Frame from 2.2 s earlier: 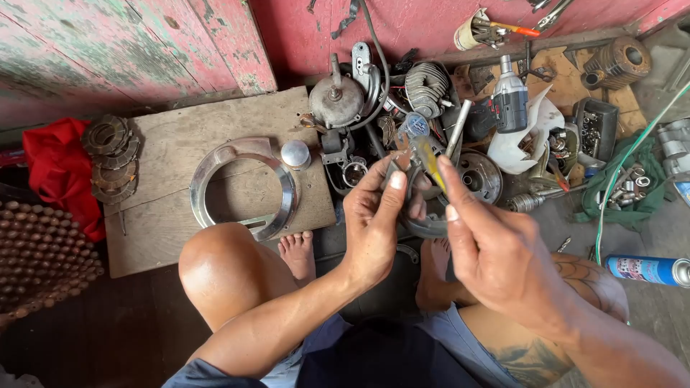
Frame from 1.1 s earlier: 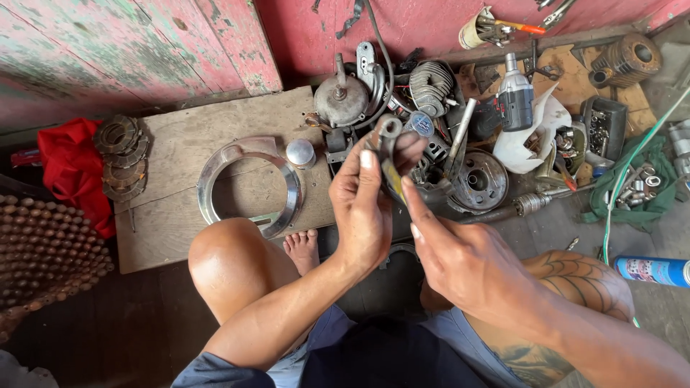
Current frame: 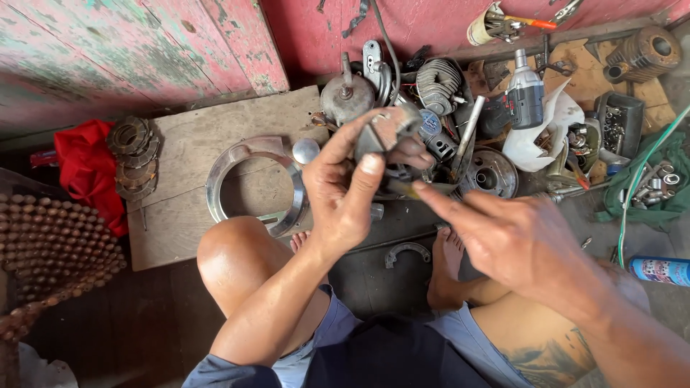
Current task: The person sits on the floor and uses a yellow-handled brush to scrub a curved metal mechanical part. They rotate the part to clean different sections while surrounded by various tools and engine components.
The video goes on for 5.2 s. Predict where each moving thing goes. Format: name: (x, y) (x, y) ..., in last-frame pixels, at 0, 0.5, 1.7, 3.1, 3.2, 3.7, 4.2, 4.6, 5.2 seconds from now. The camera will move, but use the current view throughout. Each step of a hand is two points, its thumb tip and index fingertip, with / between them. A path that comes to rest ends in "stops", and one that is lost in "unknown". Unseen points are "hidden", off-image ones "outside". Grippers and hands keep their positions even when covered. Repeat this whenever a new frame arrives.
yellow-handled wire brush: (433, 196) (437, 194) (416, 186) (416, 173) (406, 166) (419, 182) (418, 184) (393, 175) (389, 157)
curved metal brake shoe: (386, 167) (380, 165) (386, 150) (387, 151) (381, 147) (372, 144) (368, 148) (366, 148) (375, 143)
left hand: (377, 158)/(390, 115) (365, 130)/(386, 97) (365, 119)/(391, 113) (368, 116)/(396, 102) (361, 115)/(398, 106) (348, 112)/(389, 107) (338, 114)/(364, 89) (339, 122)/(376, 111) (351, 126)/(369, 97)
right hand: (466, 216)/(420, 187) (466, 220)/(424, 190) (460, 231)/(413, 175) (440, 209)/(408, 158) (435, 209)/(401, 156) (449, 227)/(406, 169) (468, 211)/(429, 185) (423, 216)/(390, 160) (401, 197)/(387, 146)

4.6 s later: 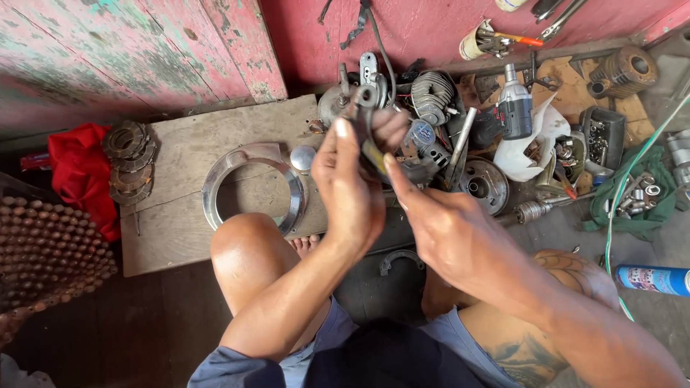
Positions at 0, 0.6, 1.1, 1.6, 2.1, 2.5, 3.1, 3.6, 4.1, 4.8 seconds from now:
yellow-handled wire brush: (392, 178) (390, 160) (399, 180) (426, 199) (399, 183) (409, 194) (427, 204) (433, 208) (435, 209) (446, 202)
curved metal brake shoe: (368, 151) (376, 147) (380, 160) (371, 164) (378, 162) (386, 169) (377, 171) (382, 157) (370, 172) (380, 163)
left hand: (342, 125)/(377, 116) (354, 129)/(371, 103) (365, 135)/(387, 114) (352, 125)/(376, 110) (361, 135)/(380, 116) (366, 133)/(387, 108) (373, 138)/(398, 108) (389, 149)/(404, 120) (371, 145)/(399, 113) (377, 137)/(401, 105)
right hand: (422, 217)/(390, 163) (400, 198)/(388, 149) (411, 207)/(396, 156) (462, 235)/(411, 187) (420, 220)/(396, 163) (438, 233)/(403, 180) (475, 232)/(419, 197) (462, 229)/(408, 198) (473, 212)/(414, 198) (489, 213)/(426, 193)

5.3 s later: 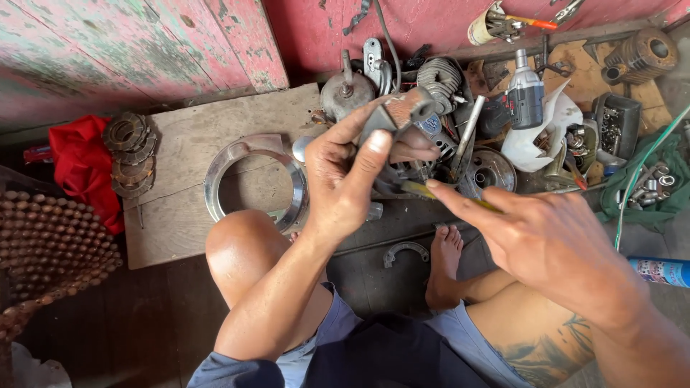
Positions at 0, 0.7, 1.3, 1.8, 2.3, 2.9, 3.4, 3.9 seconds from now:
yellow-handled wire brush: (453, 198) (455, 205) (465, 206) (491, 197) (473, 203) (493, 168) (481, 157) (478, 187)
curved metal brake shoe: (388, 160) (392, 162) (367, 158) (370, 161) (377, 161) (370, 162) (406, 217) (463, 246)
left hand: (387, 137)/(410, 101) (386, 143)/(407, 103) (345, 120)/(375, 82) (350, 128)/(367, 89) (361, 131)/(394, 90) (334, 150)/(342, 101) (364, 241)/(354, 187) (468, 284)/(472, 258)
right hand: (503, 219)/(435, 186) (501, 223)/(441, 188) (474, 211)/(467, 198) (500, 201)/(493, 192) (478, 216)/(475, 205) (486, 192)/(478, 158) (470, 176)/(448, 178) (472, 205)/(488, 215)

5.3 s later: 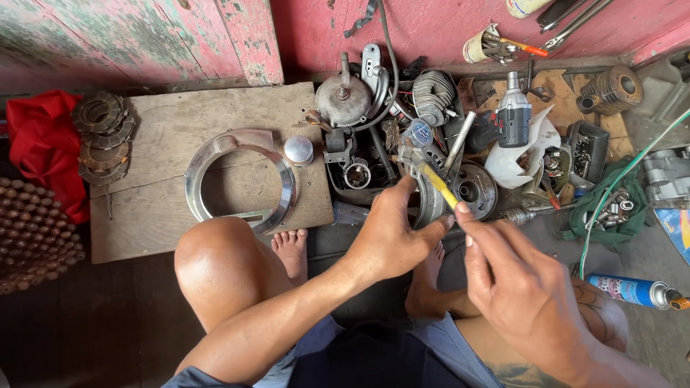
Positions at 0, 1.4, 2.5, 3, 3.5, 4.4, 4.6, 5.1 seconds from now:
yellow-handled wire brush: (445, 193) (448, 179) (447, 181) (443, 179) (437, 188) (448, 190) (447, 197) (442, 195)
curved metal brake shoe: (429, 194) (437, 191) (427, 187) stops
left hand: (445, 217)/(435, 204) (449, 205)/(438, 194) (443, 198)/(436, 189) (440, 192)/(426, 188) (442, 189)/(437, 178) (436, 194)/(426, 176) (437, 194)/(428, 183) (442, 197)/(430, 179)
right hand: (474, 241)/(460, 213) (472, 225)/(457, 188) (469, 227)/(453, 183) (462, 221)/(449, 184) (450, 236)/(439, 193) (468, 227)/(460, 244) (459, 227)/(447, 234) (454, 215)/(448, 217)

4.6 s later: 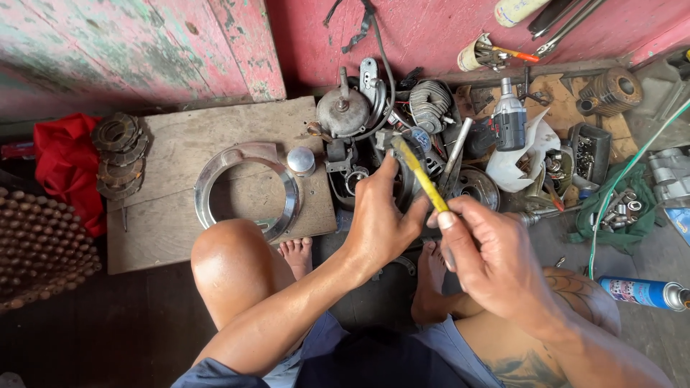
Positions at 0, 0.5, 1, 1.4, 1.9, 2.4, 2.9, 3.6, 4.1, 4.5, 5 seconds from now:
yellow-handled wire brush: (431, 192) (426, 190) (427, 186) (430, 186) (429, 185) (424, 182) (429, 180) (427, 186) (432, 185) (431, 179) (425, 175)
left hand: (423, 190)/(414, 180) (428, 193)/(416, 176) (421, 196)/(406, 187) (426, 200)/(414, 192) (420, 187)/(407, 177) (422, 195)/(415, 175) (420, 197)/(413, 181) (419, 189)/(414, 172) (429, 198)/(408, 172) (415, 170)/(433, 176) (421, 172)/(439, 165)
right hand: (443, 219)/(433, 227) (438, 208)/(433, 211) (434, 210)/(437, 210) (439, 215)/(446, 221) (441, 215)/(454, 235) (436, 207)/(448, 231) (435, 208)/(448, 231) (436, 213)/(437, 247) (445, 206)/(438, 185) (438, 204)/(430, 170) (429, 196)/(423, 173)

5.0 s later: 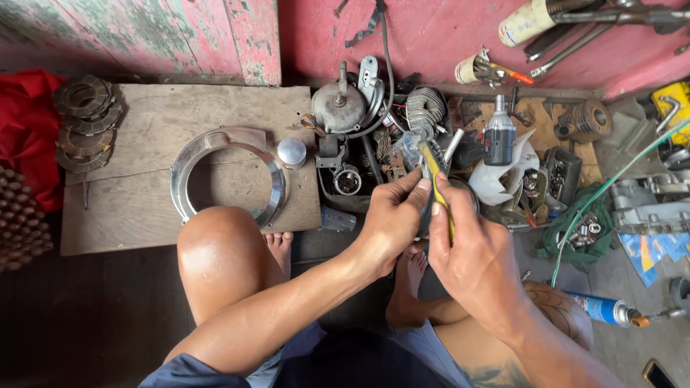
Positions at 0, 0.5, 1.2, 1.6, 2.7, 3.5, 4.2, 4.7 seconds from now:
yellow-handled wire brush: (439, 189) (444, 194) (443, 198) (447, 191) (440, 195) (446, 190) (446, 190) (446, 207)
left hand: (429, 183)/(446, 178) (431, 185)/(449, 183) (428, 177)/(436, 161) (426, 174)/(423, 149) (417, 172)/(433, 163) (421, 176)/(428, 161) (418, 177)/(427, 156) (413, 176)/(419, 152)
right hand: (440, 210)/(437, 186) (445, 212)/(445, 189) (448, 217)/(449, 195) (449, 217)/(453, 197) (445, 221)/(442, 194) (445, 219)/(445, 193) (444, 219)/(446, 199) (450, 228)/(447, 201)

